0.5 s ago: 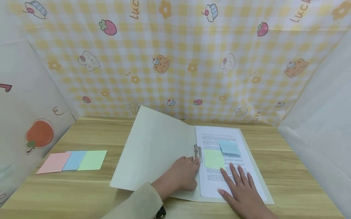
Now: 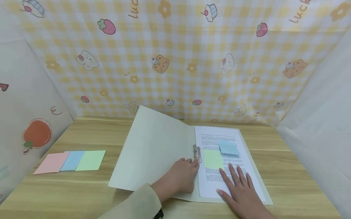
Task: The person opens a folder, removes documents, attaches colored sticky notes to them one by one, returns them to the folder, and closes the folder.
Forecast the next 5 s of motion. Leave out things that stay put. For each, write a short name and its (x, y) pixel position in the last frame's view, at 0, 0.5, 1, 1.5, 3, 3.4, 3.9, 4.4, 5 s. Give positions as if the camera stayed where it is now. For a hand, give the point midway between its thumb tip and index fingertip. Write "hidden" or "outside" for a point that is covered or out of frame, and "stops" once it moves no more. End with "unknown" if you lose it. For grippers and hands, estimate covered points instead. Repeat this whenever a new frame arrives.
pale cream document folder: (186, 154) (186, 154) (185, 154) (178, 153) (150, 147) (150, 146) (150, 146) (151, 146) (153, 145)
left hand: (195, 174) (195, 174) (194, 173) (187, 176) (161, 168) (153, 166) (119, 148) (86, 141) (96, 135)
right hand: (217, 181) (217, 181) (216, 181) (216, 180) (193, 170) (192, 170) unknown

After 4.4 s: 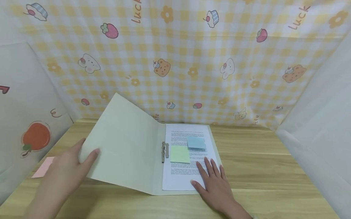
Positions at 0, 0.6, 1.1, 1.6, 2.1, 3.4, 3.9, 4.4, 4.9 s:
pale cream document folder: (151, 149) (155, 148) (160, 150) (170, 152) (178, 151) (189, 151) (187, 156) (185, 157) (184, 157)
left hand: (88, 144) (98, 138) (128, 151) (151, 159) (167, 164) (185, 180) (186, 184) (187, 190) (185, 186)

